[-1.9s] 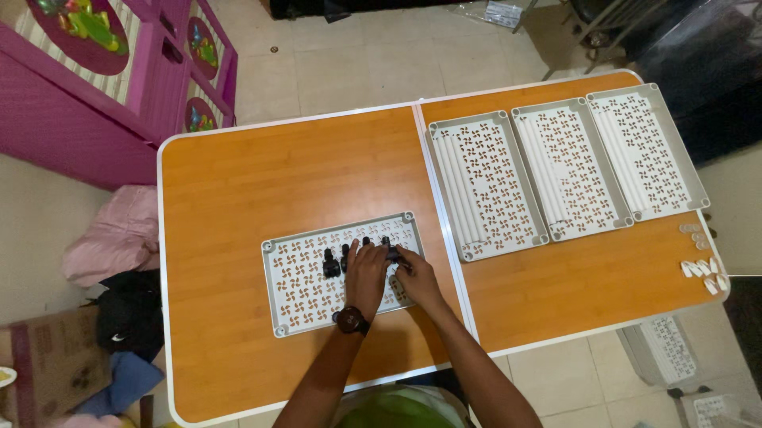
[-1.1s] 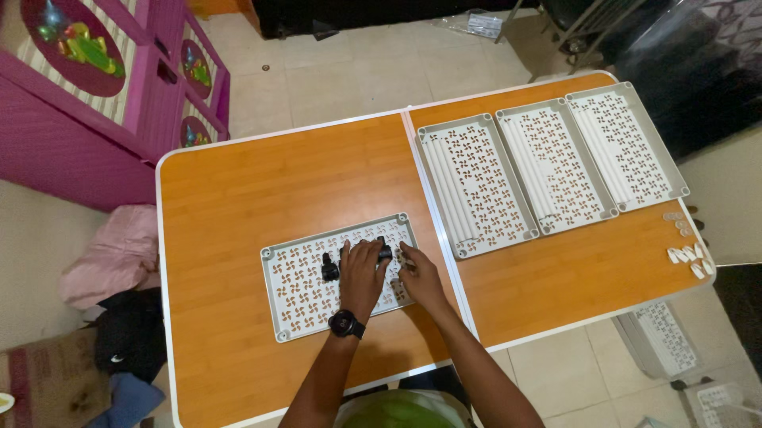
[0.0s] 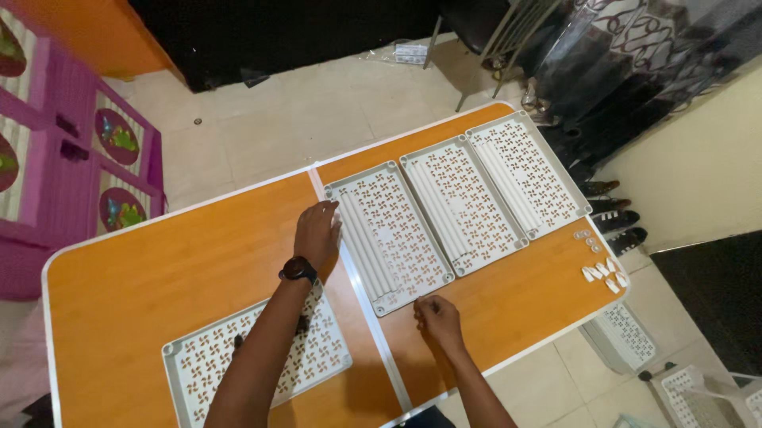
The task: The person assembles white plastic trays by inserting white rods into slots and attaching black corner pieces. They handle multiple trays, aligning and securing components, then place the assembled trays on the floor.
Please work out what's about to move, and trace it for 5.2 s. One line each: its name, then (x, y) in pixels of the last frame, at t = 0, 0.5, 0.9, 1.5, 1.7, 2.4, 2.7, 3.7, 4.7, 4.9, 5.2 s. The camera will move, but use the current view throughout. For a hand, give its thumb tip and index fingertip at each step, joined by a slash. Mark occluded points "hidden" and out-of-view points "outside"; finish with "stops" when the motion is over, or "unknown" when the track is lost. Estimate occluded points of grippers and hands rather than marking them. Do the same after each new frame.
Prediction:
white perforated tray with rods: (388, 237) (386, 236) (381, 241) (313, 288) (290, 320) (282, 393) (283, 395) (291, 380) (289, 374) (291, 372) (296, 365)
left hand: (337, 226)/(336, 205) (328, 196)/(326, 179) (316, 199)/(317, 191) (204, 297)/(204, 283) (168, 359)/(166, 341) outside outside outside outside outside outside
right hand: (419, 301)/(418, 310) (415, 295)/(413, 313) (417, 292)/(423, 309) (398, 314)/(402, 323) (386, 329)/(393, 337) (369, 356)/(383, 363) (365, 354)/(379, 362) (380, 357)/(379, 337) (382, 377)/(386, 356) stops

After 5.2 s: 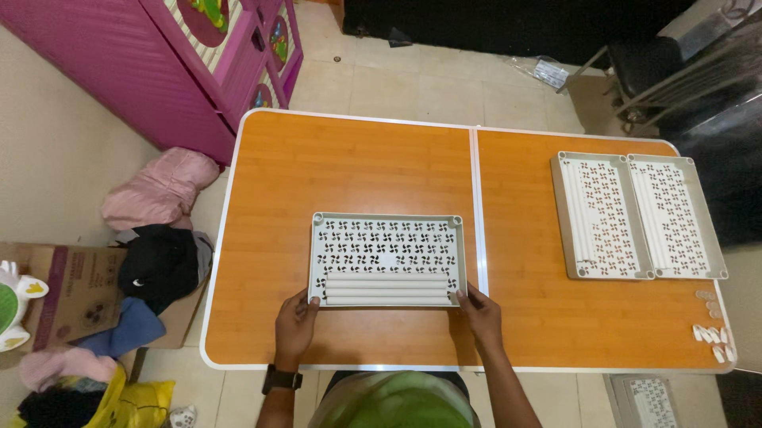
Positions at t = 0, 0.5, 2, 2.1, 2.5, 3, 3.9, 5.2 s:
white perforated tray with rods: (387, 260) (384, 231) (384, 231) (384, 231) (384, 231) (384, 231) hidden hidden
white perforated tray with rods: (602, 215) (602, 215) (577, 192) (577, 192) (583, 184) (546, 196) (428, 267) (413, 270)
left hand: (316, 298)/(311, 287) (305, 286)/(296, 277) (522, 142)/(522, 137) (520, 142)/(520, 138) (518, 135)/(518, 130) (450, 163)/(444, 154) (334, 300)/(326, 288) (332, 306)/(324, 299)
right hand: (460, 292)/(463, 282) (475, 284)/(476, 277) (573, 251)/(567, 265) (573, 250)/(571, 263) (583, 250)/(582, 263) (581, 255)/(584, 264) (502, 279)/(504, 272) (485, 286)/(489, 266)

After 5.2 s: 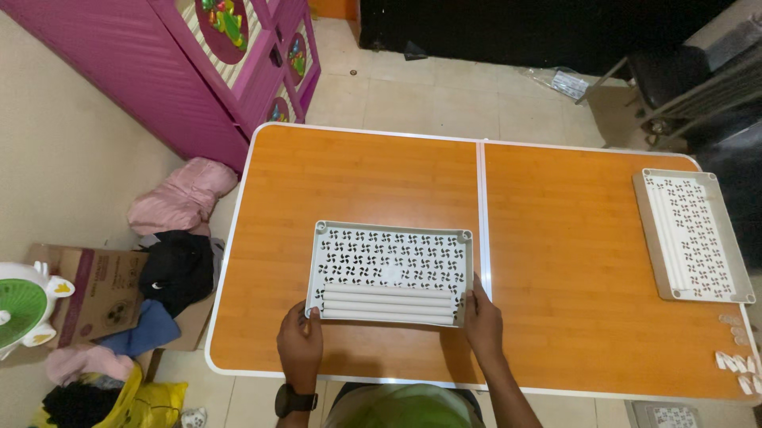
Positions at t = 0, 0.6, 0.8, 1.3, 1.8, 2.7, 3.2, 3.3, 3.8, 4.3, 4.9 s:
left hand: (315, 308)/(309, 301) (310, 308)/(306, 303) (312, 308)/(307, 304) (313, 308)/(308, 305) (311, 308)/(309, 308) (305, 237)/(316, 232) (302, 233)/(316, 230) (302, 232)/(317, 230) (300, 235)/(314, 233) (293, 238)/(308, 234) (295, 287)/(290, 268)
right hand: (469, 292)/(474, 273) (469, 294)/(470, 281) (471, 292)/(472, 279) (472, 290)/(472, 278) (474, 293)/(471, 286) (467, 235)/(454, 229) (466, 231)/(452, 231) (466, 231)/(451, 231) (463, 228)/(449, 230) (459, 231)/(445, 231) (538, 289)/(511, 278)

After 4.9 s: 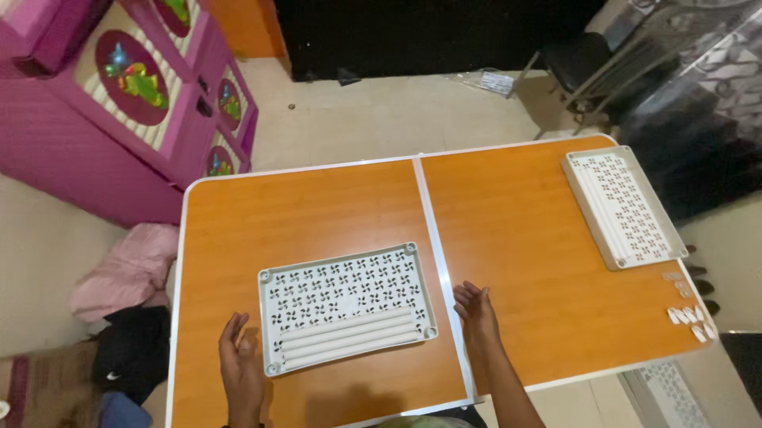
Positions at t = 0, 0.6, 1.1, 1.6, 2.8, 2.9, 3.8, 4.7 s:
white perforated tray with rods: (624, 207) (624, 207) (624, 207) (576, 197) (521, 188) (496, 201) (347, 311) (346, 305)
left hand: (246, 336)/(239, 317) (490, 226)/(482, 199) (518, 181)/(514, 165) (512, 166)/(505, 148) (411, 187)/(410, 182) (383, 212)/(382, 204) (262, 368)/(260, 354) (266, 364)/(264, 355)
right hand: (487, 286)/(464, 280) (565, 274)/(560, 269) (592, 255)/(593, 258) (581, 253)/(596, 257) (562, 245)/(572, 227) (543, 249)/(551, 230) (434, 297)/(433, 278) (433, 292)/(431, 275)

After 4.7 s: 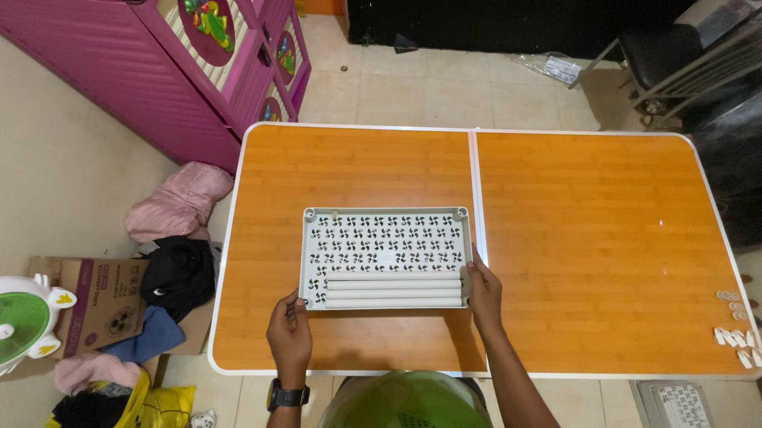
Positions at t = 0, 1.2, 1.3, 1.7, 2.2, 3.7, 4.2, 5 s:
white perforated tray with rods: (386, 258) (391, 264) (391, 264) (393, 266) (393, 269) (400, 275) stops
left hand: (300, 300)/(299, 292) (300, 217)/(306, 208) (306, 220)/(315, 212) (311, 224)/(318, 221) (311, 225)/(317, 225) (305, 298)/(317, 281) stops
right hand: (470, 265)/(471, 249) (475, 218)/(462, 217) (474, 218)/(462, 217) (473, 217)/(459, 221) (473, 220)/(461, 222) (497, 293)/(471, 281) stops

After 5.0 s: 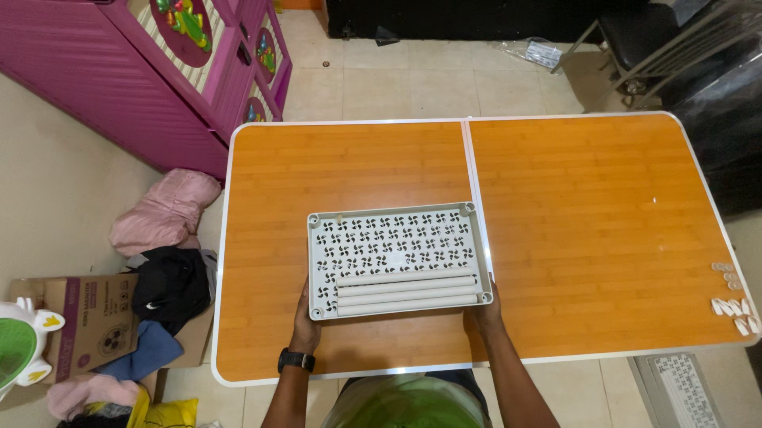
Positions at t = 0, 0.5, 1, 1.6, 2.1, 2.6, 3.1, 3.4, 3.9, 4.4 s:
white perforated tray with rods: (398, 260) (406, 259) (443, 262) (504, 306) (596, 386) outside outside outside (761, 377) (700, 324)
left hand: (303, 288)/(315, 270) (309, 285)/(321, 268) (342, 269)/(355, 252) (404, 273)/(419, 262) (504, 324)/(516, 313) (648, 406)/(654, 400) outside outside (704, 320)/(699, 322) (654, 281)/(657, 286)
right hand: (489, 274)/(470, 266) (497, 280)/(480, 270) (537, 300)/(520, 285) (593, 385)/(580, 362) outside outside outside outside outside (739, 383)/(738, 373)

